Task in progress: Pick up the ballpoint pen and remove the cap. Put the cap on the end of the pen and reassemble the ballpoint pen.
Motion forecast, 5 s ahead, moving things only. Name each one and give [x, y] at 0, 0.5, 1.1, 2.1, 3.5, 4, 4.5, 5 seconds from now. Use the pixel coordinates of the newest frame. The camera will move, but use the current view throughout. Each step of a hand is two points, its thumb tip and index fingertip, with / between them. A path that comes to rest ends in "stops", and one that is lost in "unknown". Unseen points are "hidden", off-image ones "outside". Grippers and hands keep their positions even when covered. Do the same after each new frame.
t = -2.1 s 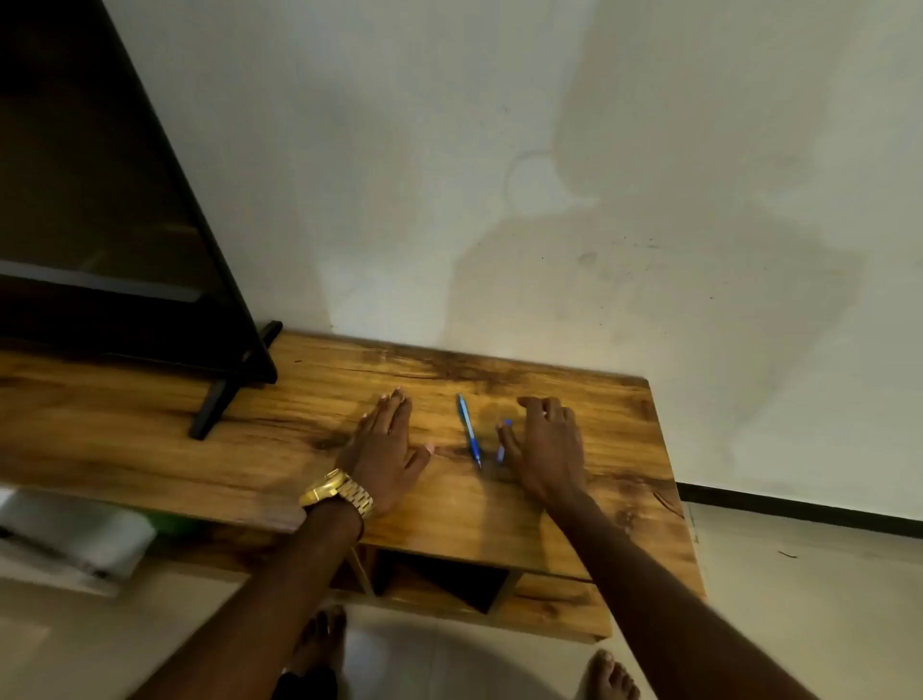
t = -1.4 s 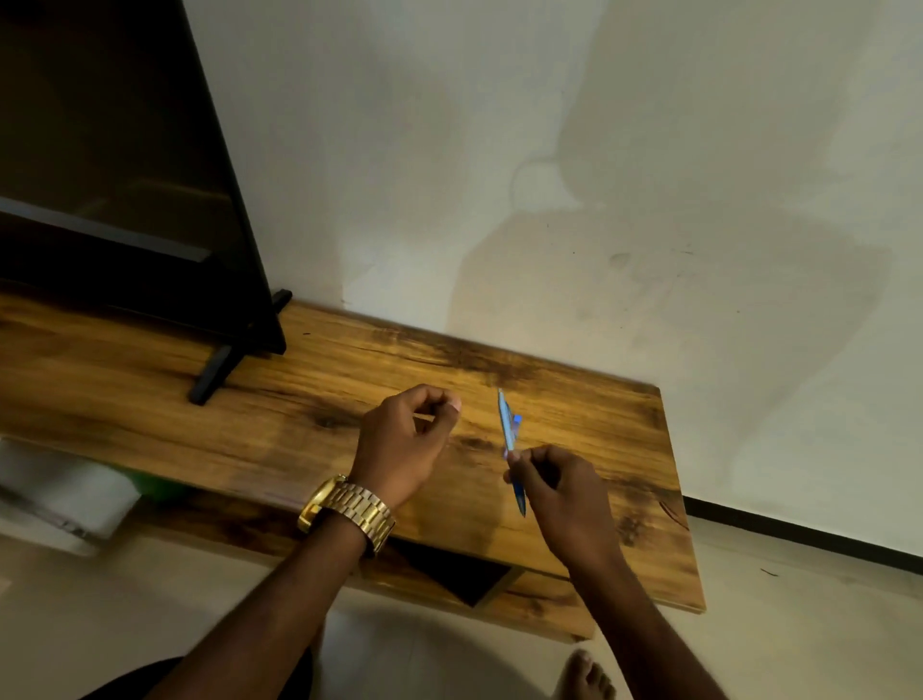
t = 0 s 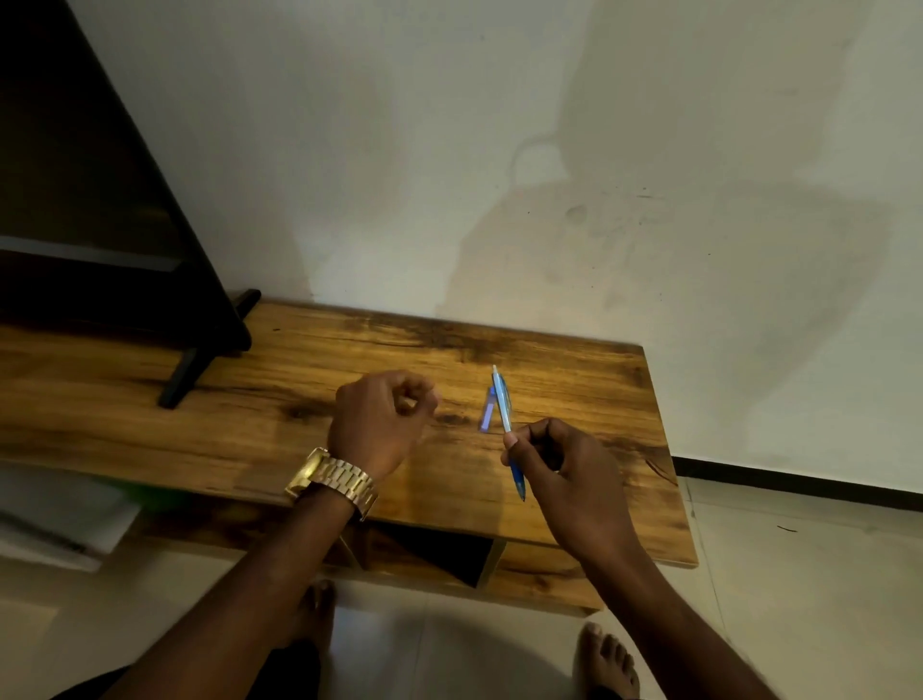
blue pen: [509, 432] [465, 446] [496, 436] [491, 425] [458, 458] stops
translucent purple tube: [487, 413] [487, 413] [487, 413] [487, 413] [486, 436] [496, 443] [503, 437] [508, 427]
small blue cap: [493, 391] [493, 391] [493, 391] [493, 391] [482, 422] [492, 430] hidden hidden
small clear pen cap: [495, 368] [444, 391] [418, 436] [418, 436] [418, 436] [418, 436] [418, 436] hidden
left hand: [435, 390]/[430, 387] [436, 391]/[435, 386] [402, 431]/[391, 435] [414, 374]/[440, 389] [421, 359]/[451, 380] [484, 424]/[484, 419] [430, 411]/[430, 410] [426, 463]/[426, 460]
right hand: [511, 434]/[508, 443] [469, 449]/[469, 456] [499, 437]/[498, 443] [500, 422]/[499, 433] [494, 437]/[488, 436] [503, 446]/[497, 445] [508, 441]/[499, 440] [513, 430]/[505, 425]

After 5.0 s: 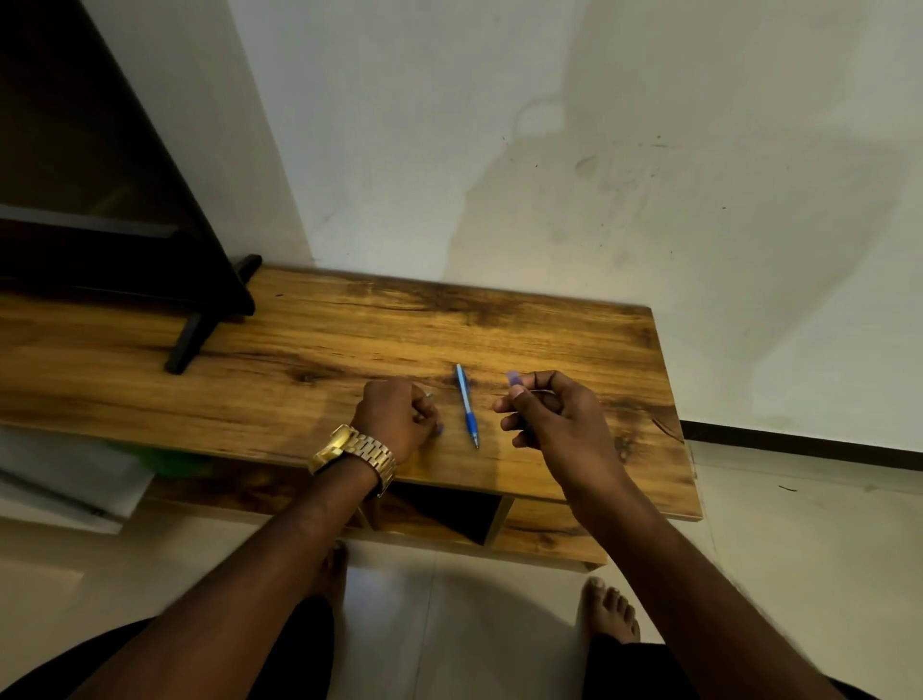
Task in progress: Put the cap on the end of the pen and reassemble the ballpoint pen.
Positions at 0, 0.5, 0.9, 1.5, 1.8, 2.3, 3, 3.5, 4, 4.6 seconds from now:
translucent purple tube: [516, 384] [506, 380] [470, 353] [512, 331] [549, 348] [509, 406] hidden hidden hidden hidden
left hand: [433, 424]/[433, 422] [364, 341]/[474, 317] [356, 334]/[461, 292] [346, 337]/[445, 294] [329, 332]/[432, 291] [326, 330]/[431, 296] [342, 327]/[451, 303] [344, 327]/[452, 304] [467, 340]/[466, 336] [424, 326]/[423, 328]
right hand: [521, 388]/[513, 383] [501, 388]/[501, 367] [468, 368]/[457, 351] [512, 337]/[511, 328] [546, 359]/[556, 355] [511, 412]/[508, 406] [470, 387]/[475, 373] [469, 389]/[467, 382] [492, 356]/[482, 356] [462, 395]/[471, 373]

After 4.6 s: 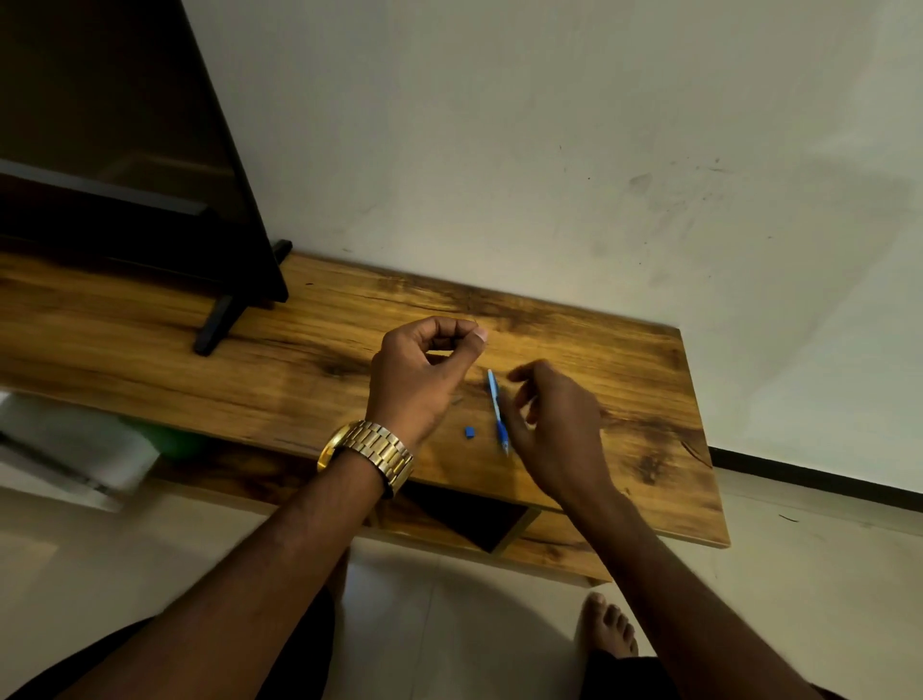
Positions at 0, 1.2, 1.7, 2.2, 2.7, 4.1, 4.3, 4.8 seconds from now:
blue pen: [498, 411] [577, 408] [571, 409] [561, 417] [597, 386] [553, 402] [534, 404] [539, 411]
left hand: [478, 331]/[475, 333] [520, 347]/[523, 338] [523, 354]/[523, 344] [537, 369]/[535, 349] [469, 358]/[472, 347] [463, 331]/[463, 319] [472, 340]/[476, 328] [468, 351]/[474, 341]
right hand: [501, 403]/[510, 381] [560, 440]/[566, 419] [560, 440]/[562, 420] [542, 439]/[548, 420] [566, 408]/[579, 395] [526, 441]/[534, 422] [522, 442]/[521, 419] [535, 433]/[527, 412]

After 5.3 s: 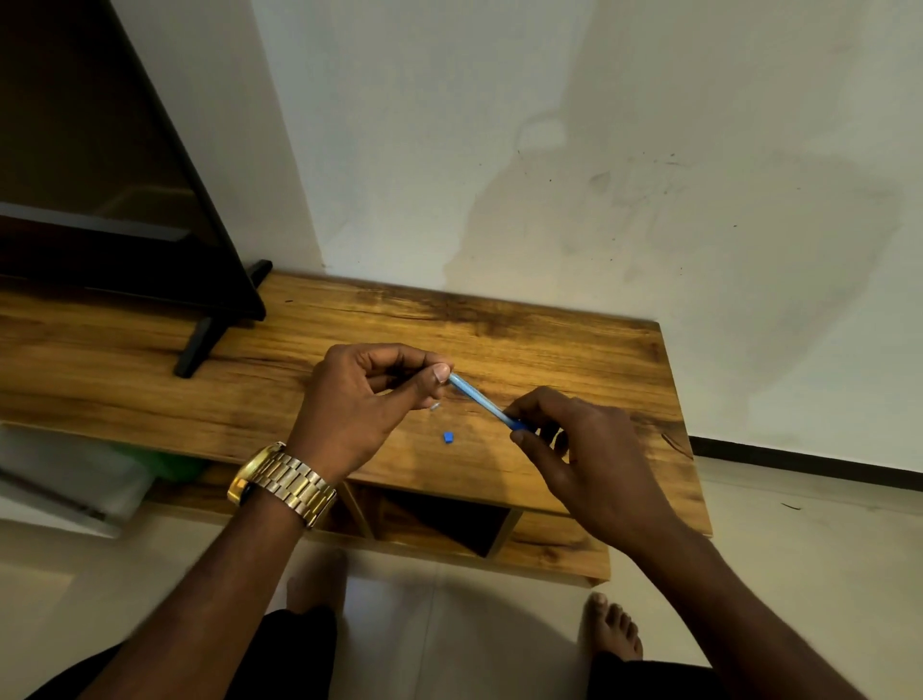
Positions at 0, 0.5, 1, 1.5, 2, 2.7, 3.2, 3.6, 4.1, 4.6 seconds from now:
blue pen: [498, 413] [515, 390] [543, 353] [488, 378] [448, 388] [474, 394] [470, 399] [463, 400] [479, 415] [461, 419]
small clear pen cap: [434, 407] hidden hidden hidden [405, 335] [425, 343] [427, 350] [427, 349] [469, 377] [455, 376]
left hand: [440, 374]/[442, 364] [445, 348]/[448, 328] [433, 404]/[447, 396] [425, 332]/[425, 312] [396, 337]/[402, 314] [415, 345]/[418, 321] [419, 353]/[425, 329] [419, 341]/[424, 324] [444, 445]/[447, 437] [433, 424]/[444, 402]
right hand: [519, 433]/[507, 413] [532, 414]/[526, 396] [547, 385]/[546, 370] [504, 409]/[502, 397] [476, 418]/[467, 406] [498, 417]/[490, 410] [498, 422]/[485, 413] [483, 427]/[481, 419] [480, 436]/[485, 429] [554, 425]/[560, 422]

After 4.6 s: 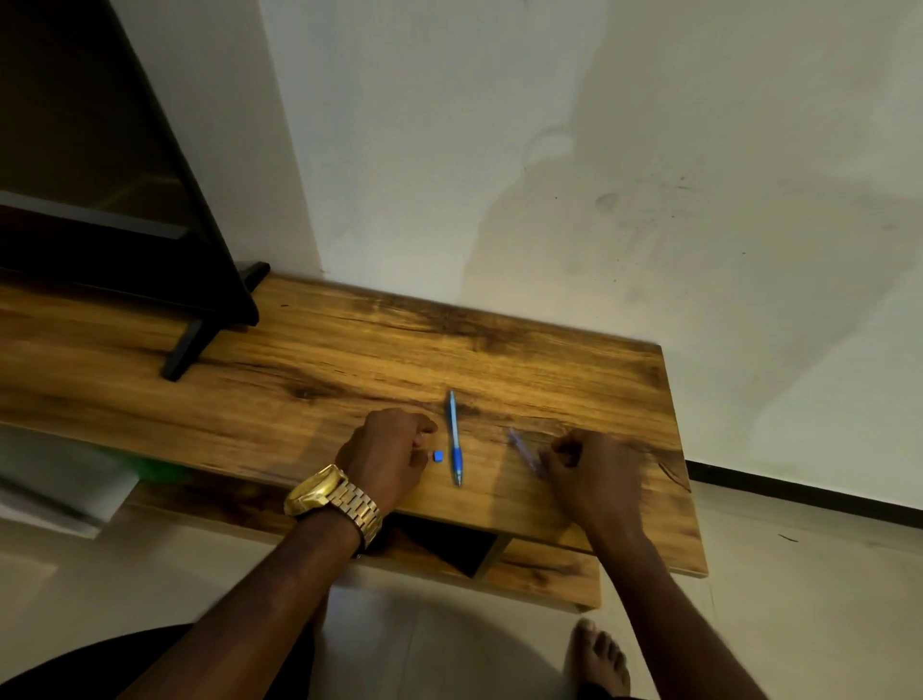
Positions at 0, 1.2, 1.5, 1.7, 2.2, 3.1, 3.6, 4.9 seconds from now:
blue pen: [454, 437] [454, 437] [454, 437] [454, 437] [454, 437] [454, 437] [454, 437] [495, 430]
translucent purple tube: [525, 452] [444, 436] [437, 432] [434, 438] [443, 439] [442, 440] [443, 435] [413, 438]
small blue cap: [437, 456] hidden hidden hidden hidden hidden hidden [415, 413]
small clear pen cap: [451, 393] [451, 393] [451, 393] [451, 393] [451, 393] [451, 393] [451, 393] [490, 391]
left hand: [424, 442]/[437, 420] [425, 413]/[426, 399] [412, 422]/[413, 406] [414, 428]/[414, 413] [421, 419]/[423, 405] [417, 429]/[425, 412] [417, 422]/[423, 407] [417, 420]/[404, 419]
right hand: [548, 449]/[555, 446] [468, 458]/[468, 446] [468, 452]/[465, 441] [467, 457]/[462, 444] [471, 460]/[468, 447] [475, 455]/[469, 444] [471, 455]/[468, 444] [498, 449]/[503, 443]

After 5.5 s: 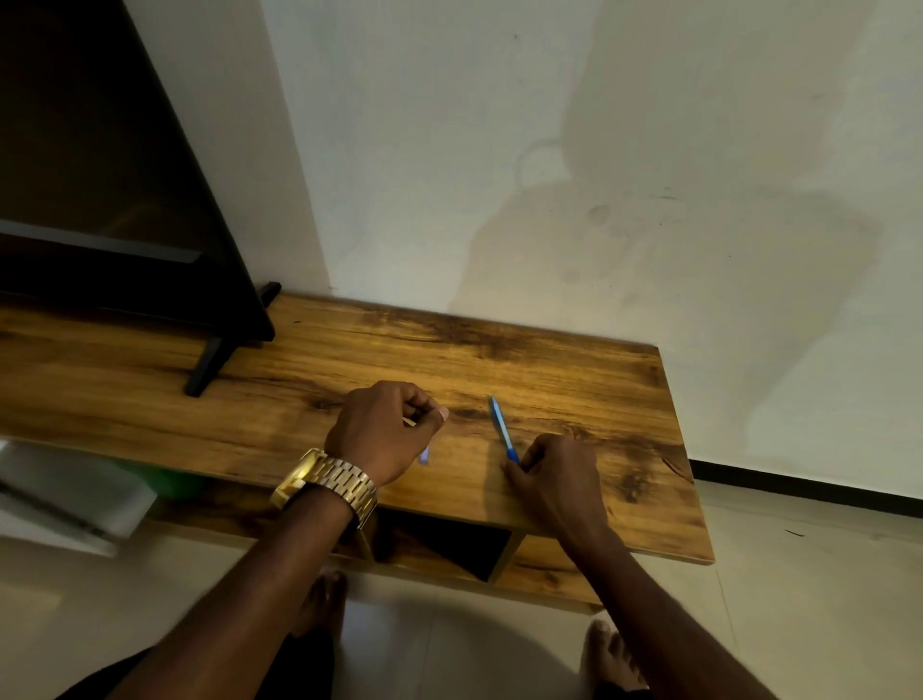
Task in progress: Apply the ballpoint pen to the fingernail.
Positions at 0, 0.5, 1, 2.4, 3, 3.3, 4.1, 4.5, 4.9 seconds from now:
blue pen: [506, 439] [449, 395] [374, 384] [382, 396] [383, 395] [395, 397] [396, 395] [409, 405] [403, 399]
small clear pen cap: [492, 398] [424, 336] [324, 339] [335, 342] [333, 342] [344, 345] [343, 340] [367, 349] [362, 338]
left hand: [444, 409]/[443, 417] [404, 342]/[466, 374] [322, 325]/[353, 385] [331, 329]/[358, 396] [329, 329]/[357, 395] [339, 334]/[366, 395] [345, 329]/[372, 398] [363, 323]/[379, 400] [362, 319]/[381, 396]
right hand: [507, 462]/[518, 467] [461, 439]/[470, 443] [501, 456]/[521, 445] [499, 475]/[522, 417] [456, 459]/[479, 403] stops

